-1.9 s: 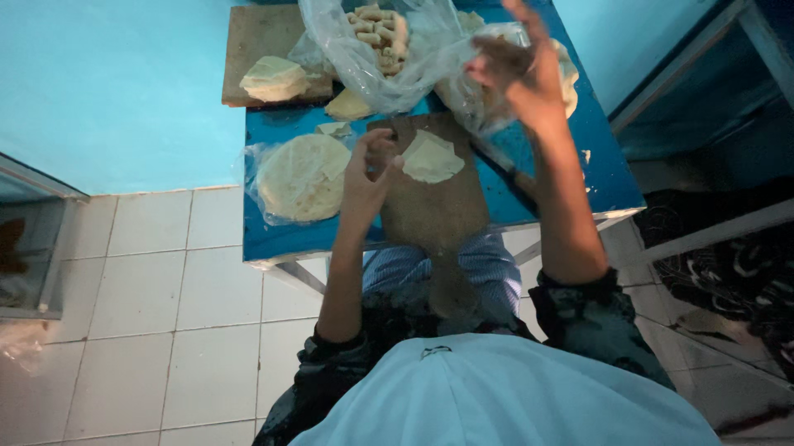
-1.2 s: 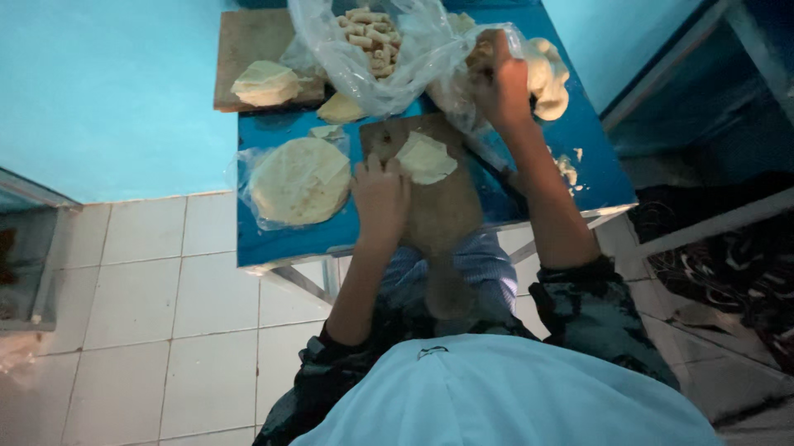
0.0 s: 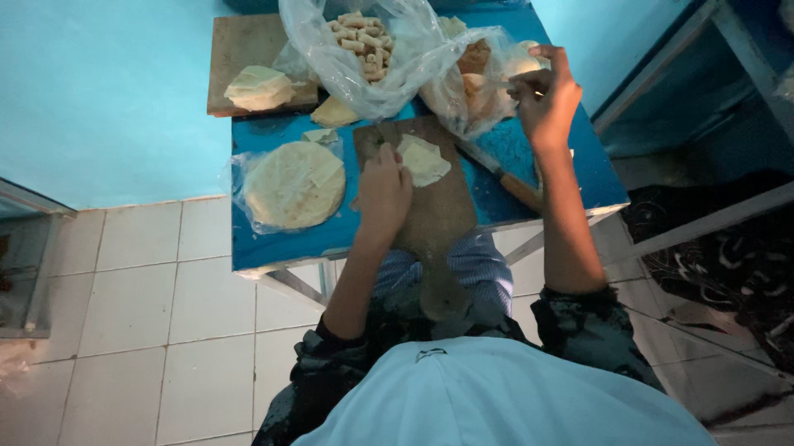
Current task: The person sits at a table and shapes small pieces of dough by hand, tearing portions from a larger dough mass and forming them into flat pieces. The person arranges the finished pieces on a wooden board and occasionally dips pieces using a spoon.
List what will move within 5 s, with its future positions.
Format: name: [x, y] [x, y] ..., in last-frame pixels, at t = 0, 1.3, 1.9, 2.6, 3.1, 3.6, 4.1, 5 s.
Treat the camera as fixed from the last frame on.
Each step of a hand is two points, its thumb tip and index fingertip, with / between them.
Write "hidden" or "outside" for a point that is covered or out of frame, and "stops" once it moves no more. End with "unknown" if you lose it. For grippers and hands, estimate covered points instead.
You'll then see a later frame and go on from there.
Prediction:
small white plastic spoon: [496, 84] [446, 156] [439, 165] [473, 82] stops
right hand: [523, 80]/[534, 51] [487, 150]/[500, 125] [477, 184]/[473, 169] [443, 170]/[452, 141] [426, 172]/[427, 139] [417, 177]/[427, 144] [424, 177]/[419, 152] [420, 164]/[415, 132]

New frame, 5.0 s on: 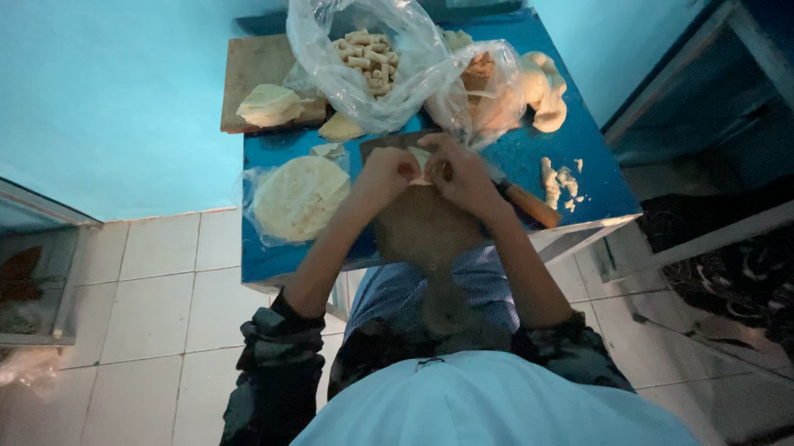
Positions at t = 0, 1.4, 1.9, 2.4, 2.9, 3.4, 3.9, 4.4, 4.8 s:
thin dough wrapper piece: [421, 173] [421, 164] [421, 160] [421, 146] [427, 151] [427, 157] hidden hidden hidden
left hand: [408, 175]/[414, 171] [414, 166]/[415, 159] [412, 162]/[412, 156] [415, 154]/[413, 134] [427, 161]/[418, 116] [414, 135]/[412, 117] [390, 122]/[397, 114] [402, 122]/[408, 116] [405, 123]/[409, 118]
right hand: [430, 175]/[424, 143] [429, 170]/[426, 144] [427, 165]/[421, 141] [432, 150]/[444, 120] [438, 159]/[440, 120] [438, 174]/[437, 128] [469, 73]/[482, 31] [503, 83]/[507, 57] [496, 72]/[502, 52]

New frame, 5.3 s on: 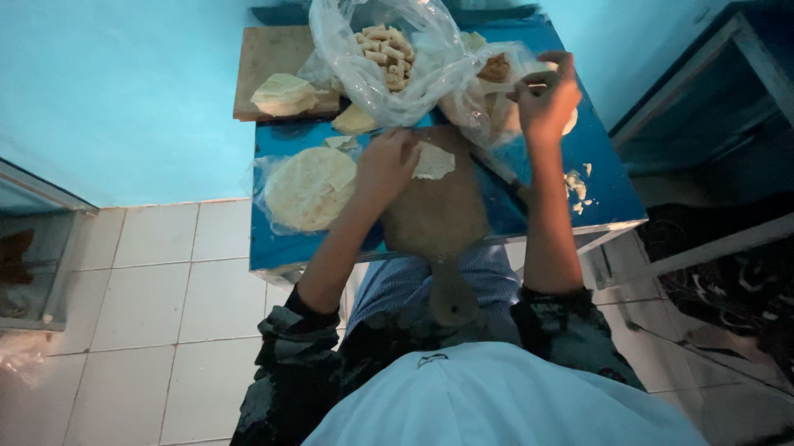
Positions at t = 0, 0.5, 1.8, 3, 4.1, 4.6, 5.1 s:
small white plastic spoon: [502, 87] [520, 96] [442, 161] hidden [489, 97] stops
left hand: [418, 149]/[412, 140] [410, 175]/[397, 159] [405, 165]/[405, 155] [416, 165]/[426, 148] [422, 169]/[425, 151] [421, 170]/[422, 163] [420, 169]/[422, 163]
right hand: [522, 84]/[542, 58] [559, 107]/[584, 86] [475, 178]/[478, 170] [500, 130]/[512, 106] [427, 167]/[432, 127] [438, 176]/[431, 143] [434, 172]/[434, 137]

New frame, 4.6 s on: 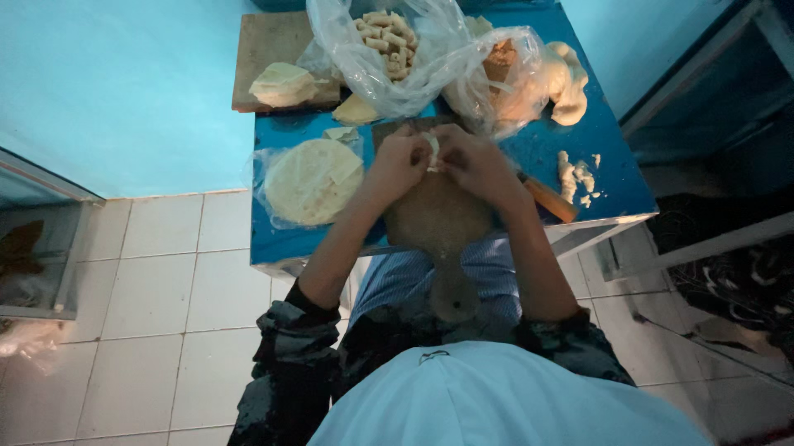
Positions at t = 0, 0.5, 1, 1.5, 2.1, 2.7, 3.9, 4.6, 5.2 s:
thin dough wrapper piece: [431, 151] [431, 148] [432, 147] [428, 144] [427, 144] [421, 145] [423, 139] [423, 130] [428, 129]
left hand: [425, 160]/[427, 153] [424, 160]/[426, 154] [420, 155]/[427, 147] [420, 152]/[424, 148] [423, 154]/[423, 148] [420, 147]/[417, 142] [416, 143]/[419, 135] [409, 131]/[408, 122] [427, 136]/[417, 116]
right hand: [442, 167]/[435, 133] [439, 163]/[439, 127] [439, 148]/[434, 111] [435, 158]/[434, 136] [438, 142]/[424, 110] [425, 153]/[419, 116] [436, 141]/[422, 105] [436, 137]/[427, 98] [438, 133]/[441, 90]

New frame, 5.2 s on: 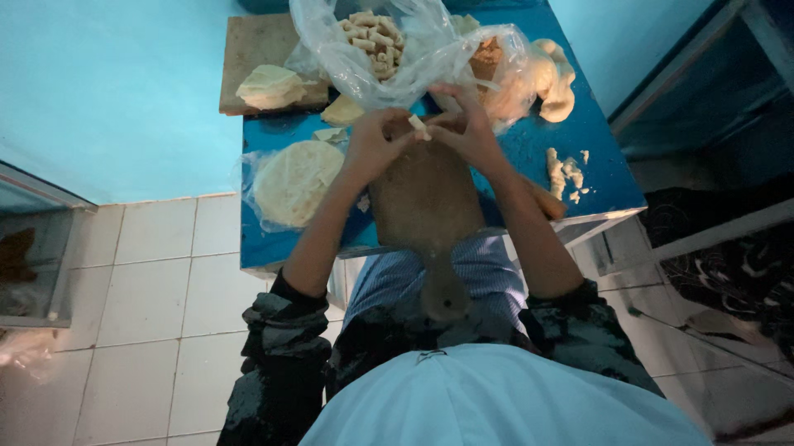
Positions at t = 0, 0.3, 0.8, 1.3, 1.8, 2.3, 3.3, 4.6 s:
wedge-shaped stack of dough wrappers: [341, 110] [341, 110] [341, 110] [349, 110] [340, 100] [310, 162] [298, 154] [298, 154]
thin bundle of dough wrappers: hidden hidden hidden hidden hidden hidden [277, 133] [441, 224]
left hand: [419, 135]/[409, 116] [413, 131]/[407, 120] [321, 84]/[317, 93] [351, 110]/[317, 94] [328, 83]/[319, 70] [311, 172]/[304, 150] [257, 123]/[264, 128] [437, 226]/[428, 224]
right hand: [430, 132]/[432, 89] [426, 141]/[425, 92] [448, 93]/[466, 25] [440, 107]/[442, 74] [442, 109]/[440, 83] [440, 113]/[437, 90] [435, 118]/[430, 96] [473, 163]/[486, 130]

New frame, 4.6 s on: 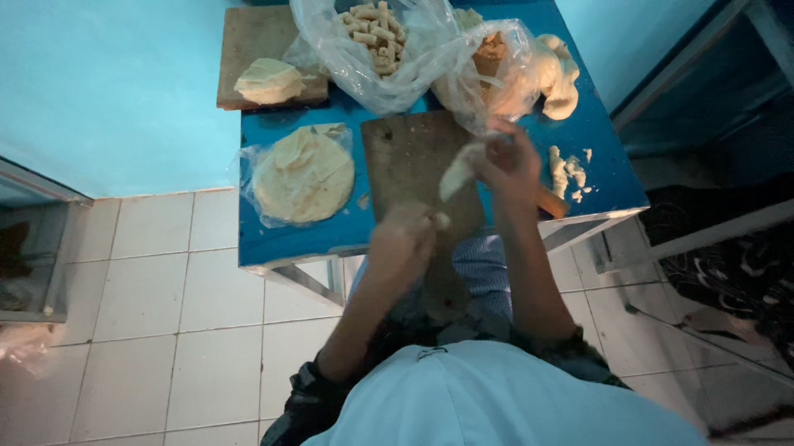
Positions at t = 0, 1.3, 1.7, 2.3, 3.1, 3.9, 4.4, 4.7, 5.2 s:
thin bundle of dough wrappers: [440, 221] [437, 236] [429, 238] stops
thin dough wrapper piece: [459, 171] [423, 144] [430, 138] stops
thin dough wrapper piece: hidden hidden [429, 225] [432, 148] [435, 156] stops
thin dough wrapper piece: hidden hidden hidden hidden hidden [429, 217] [441, 180] [436, 155] [434, 177]
left hand: [436, 223]/[428, 221] [425, 256]/[426, 244] [419, 236]/[414, 229] [413, 153]/[417, 141] [414, 247]/[416, 223] [420, 210]/[417, 203] [425, 175]/[421, 170] [417, 163]/[422, 164] [414, 196]/[418, 185]
right hand: [474, 159]/[487, 126] [438, 171]/[441, 135] [438, 247]/[433, 208] [453, 151]/[446, 129] [430, 248]/[425, 216] [447, 218]/[448, 190] [456, 175]/[461, 124] [456, 161]/[454, 137] [460, 210]/[458, 178]

